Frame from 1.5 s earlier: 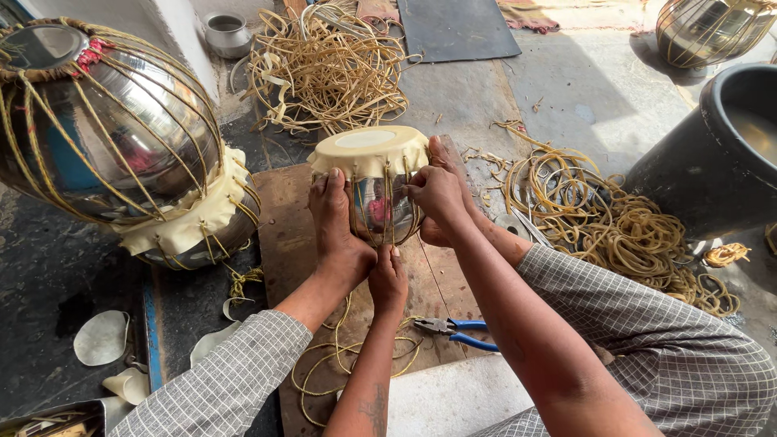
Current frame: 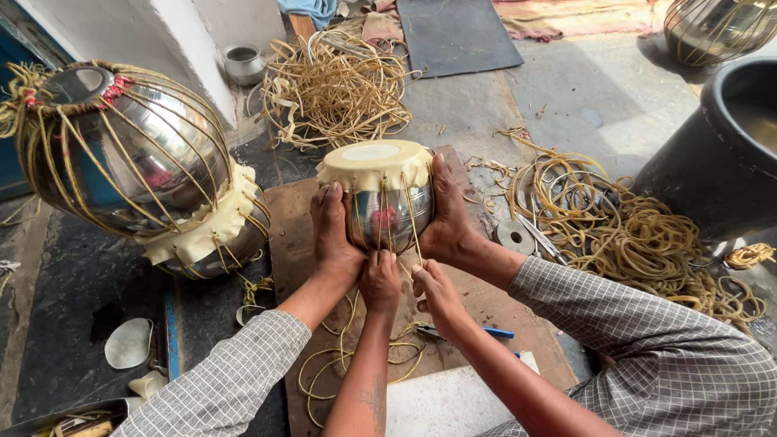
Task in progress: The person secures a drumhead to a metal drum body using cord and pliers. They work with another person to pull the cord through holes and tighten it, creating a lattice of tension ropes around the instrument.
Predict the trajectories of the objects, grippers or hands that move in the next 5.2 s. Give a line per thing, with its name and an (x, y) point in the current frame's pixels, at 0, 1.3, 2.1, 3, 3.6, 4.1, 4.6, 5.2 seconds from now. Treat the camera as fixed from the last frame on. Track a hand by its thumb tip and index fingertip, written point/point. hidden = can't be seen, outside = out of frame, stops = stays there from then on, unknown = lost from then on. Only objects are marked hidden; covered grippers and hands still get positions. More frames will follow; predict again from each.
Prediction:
small steel drum with cream drumhead: (379, 194) (377, 195) (366, 200) (362, 196) (364, 186) (367, 184) (366, 189) (369, 193)
blue-handled pliers: (467, 331) (467, 331) (451, 320) (395, 226) (395, 203) (394, 208) (440, 324) (468, 341)
yellow lacing cord: (407, 279) (390, 300) (371, 310) (365, 320) (354, 318) (353, 318) (361, 320) (364, 311)
left hand: (361, 213)/(328, 184) (335, 207)/(337, 193) (357, 225)/(346, 215) (384, 239)/(370, 229) (358, 208)/(312, 168) (384, 231)/(326, 180) (352, 203)/(303, 170) (323, 191)/(331, 188)
right hand: (417, 267)/(416, 277) (395, 270)/(396, 265) (452, 327)/(448, 323) (394, 238)/(398, 209) (391, 215)/(395, 225) (399, 230)/(401, 237) (452, 340)/(445, 330) (399, 218)/(411, 203)

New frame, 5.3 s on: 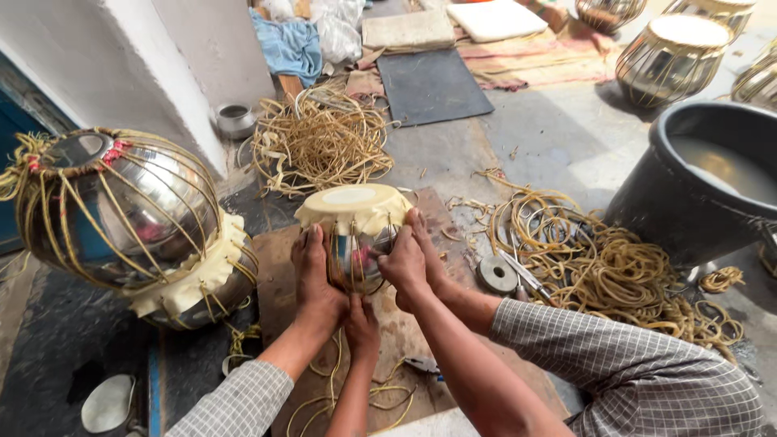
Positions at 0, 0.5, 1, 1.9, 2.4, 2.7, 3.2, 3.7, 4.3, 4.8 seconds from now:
small steel drum with cream drumhead: (357, 234) (359, 234) (348, 245) (350, 234) (346, 228) (344, 231) (342, 228) (338, 230) (341, 225) (345, 225)
blue-handled pliers: (427, 367) (427, 367) (427, 367) (427, 367) (443, 364) (428, 342) (378, 268) (368, 254) (365, 246) (387, 274)
yellow lacing cord: (352, 346) (370, 321) (379, 335) (373, 343) (365, 374) (363, 366) (361, 369) (348, 370) (339, 359) (353, 362)
left hand: (309, 232)/(317, 228) (311, 232)/(309, 223) (297, 252)/(301, 244) (370, 263)/(355, 263) (359, 270)/(367, 275) (357, 270)/(366, 276) (349, 279)/(294, 243) (346, 272)/(286, 231) (351, 256)/(287, 214) (359, 266)/(295, 215)
right hand: (379, 251)/(396, 243) (374, 311)/(379, 309) (381, 355)/(382, 337) (382, 335)/(380, 327) (466, 385)/(451, 348) (422, 354)/(424, 347) (377, 282)/(386, 263) (372, 256)/(375, 242) (379, 262)/(383, 268) (396, 284)/(394, 271)

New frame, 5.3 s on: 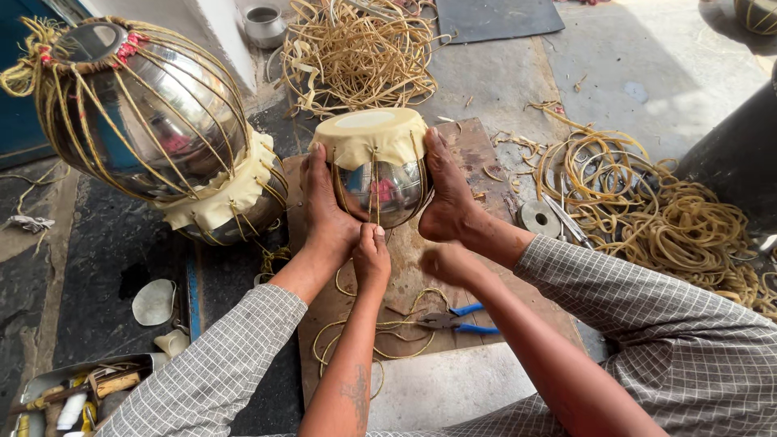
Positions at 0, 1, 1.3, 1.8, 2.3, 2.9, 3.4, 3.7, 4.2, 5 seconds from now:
small steel drum with cream drumhead: (375, 164) (365, 165) (365, 171) (354, 165) (363, 178) (381, 201) (383, 179) (382, 174) (378, 173) (384, 170)
blue-handled pliers: (453, 320) (453, 320) (453, 320) (453, 320) (453, 320) (455, 338) (450, 269) (421, 237) (416, 215) (431, 228)
yellow lacing cord: (379, 303) (395, 283) (395, 292) (372, 298) (396, 293) (397, 341) (392, 324) (377, 322) (372, 319) (375, 303)
left hand: (371, 186)/(322, 147) (301, 160)/(325, 147) (365, 206)/(309, 163) (378, 220)/(372, 229) (376, 242)/(302, 180) (362, 214)/(328, 175) (390, 231)/(340, 179) (398, 229)/(337, 172) (391, 219)/(332, 166) (396, 207)/(337, 147)
right hand: (431, 268)/(429, 268) (397, 267)/(407, 259) (405, 286)/(408, 269) (381, 197)/(398, 191) (412, 314)/(400, 297) (459, 314)/(455, 298) (434, 264)/(429, 248) (406, 249)/(419, 228) (408, 220)/(409, 203) (428, 237)/(432, 231)

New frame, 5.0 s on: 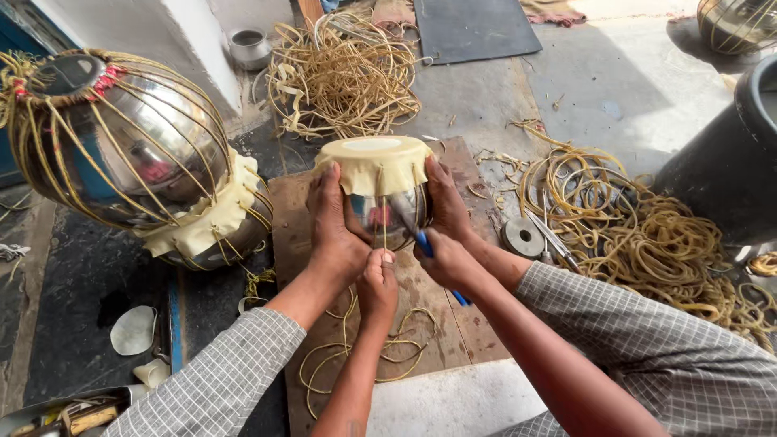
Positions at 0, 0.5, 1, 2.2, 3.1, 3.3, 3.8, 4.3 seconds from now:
small steel drum with cream drumhead: (379, 187) (380, 186) (376, 180) (376, 198) (360, 196) (355, 200) (357, 194) (365, 211)
blue-handled pliers: (425, 245) (466, 340) (466, 340) (466, 340) (466, 340) (466, 340) (456, 335) (429, 330)
yellow lacing cord: (369, 322) (370, 329) (368, 313) (395, 322) (374, 343) (386, 320) (370, 336) (368, 351)
left hand: (390, 224)/(333, 164) (351, 188)/(329, 163) (380, 211)/(337, 162) (313, 199)/(329, 188) (407, 250)/(391, 238) (397, 234)/(381, 235) (367, 248)/(376, 251) (368, 259)/(380, 266)
right hand: (420, 253)/(425, 246) (427, 295)/(432, 295) (405, 214)/(415, 213) (420, 283)/(427, 307) (388, 237)/(393, 232) (410, 342)/(394, 330) (464, 335)/(463, 325) (407, 312)/(412, 298)

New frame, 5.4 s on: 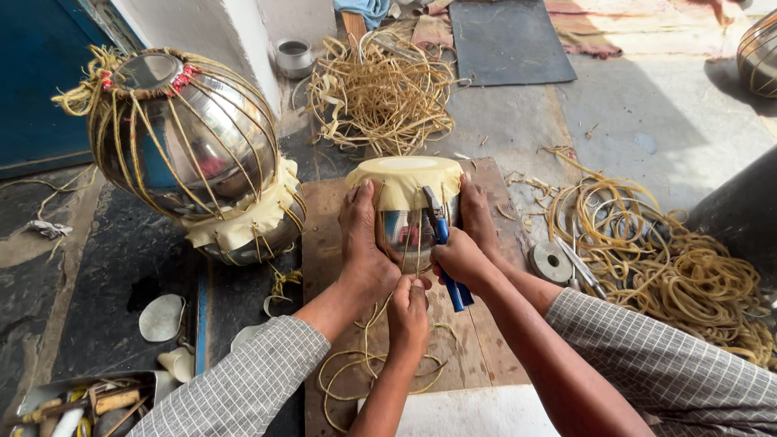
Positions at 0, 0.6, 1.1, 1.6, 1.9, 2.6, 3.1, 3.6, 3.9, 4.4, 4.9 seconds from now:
small steel drum with cream drumhead: (407, 206) (406, 209) (403, 207) (404, 208) (404, 205) (398, 212) (401, 207) (389, 207) (388, 201) (390, 201) (386, 196)
blue-handled pliers: (442, 237) (471, 355) (478, 360) (478, 360) (478, 360) (478, 360) (478, 360) (478, 360) (478, 360) (460, 342) (423, 242)
yellow lacing cord: (386, 334) (388, 347) (384, 340) (388, 336) (393, 329) (416, 325) (387, 345) (387, 344) (391, 349) (384, 345) (382, 336)
left hand: (407, 243)/(367, 187) (411, 232)/(362, 183) (361, 201)/(366, 192) (416, 250)/(367, 201) (394, 243)/(371, 216) (345, 223)/(358, 214) (369, 247)/(347, 229) (395, 265)/(388, 267) (394, 247)/(404, 251) (393, 259)/(403, 267) (404, 255)/(398, 255)
right hand: (432, 247)/(432, 249) (483, 368)/(473, 357) (435, 225)/(445, 211) (429, 237)/(436, 236) (422, 285)/(421, 280) (426, 323)/(432, 312) (424, 246)/(437, 237) (417, 296)/(411, 284) (440, 349)/(435, 310) (457, 353)/(459, 353) (417, 254)/(421, 242)

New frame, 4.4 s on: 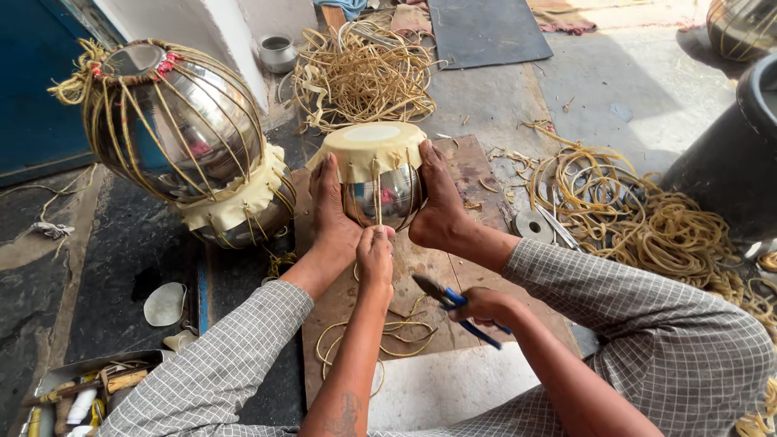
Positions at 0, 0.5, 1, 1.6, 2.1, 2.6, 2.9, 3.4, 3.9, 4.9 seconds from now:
blue-handled pliers: (452, 302) (407, 205) (400, 178) (399, 180) (457, 312) (460, 297) stops
yellow lacing cord: (379, 310) (376, 301) (371, 286) (377, 286) (375, 301) (375, 288) (376, 289) (386, 280) (389, 310) (399, 284)
left hand: (382, 228)/(393, 235) (391, 223)/(387, 224) (393, 211)/(326, 139) (371, 188)/(332, 138) (319, 151)/(339, 146) (323, 135)/(336, 133) (322, 141)/(342, 135) (316, 153)/(339, 148) (350, 184)/(336, 160) (318, 157)/(356, 153)
right hand: (452, 317)/(455, 317) (405, 222)/(409, 211) (399, 199)/(398, 178) (402, 204)/(406, 202) (471, 331)/(463, 322) (397, 184)/(415, 171) (403, 191)/(408, 189) (405, 260)/(409, 271) (410, 294)/(393, 270) (414, 309)/(394, 292)

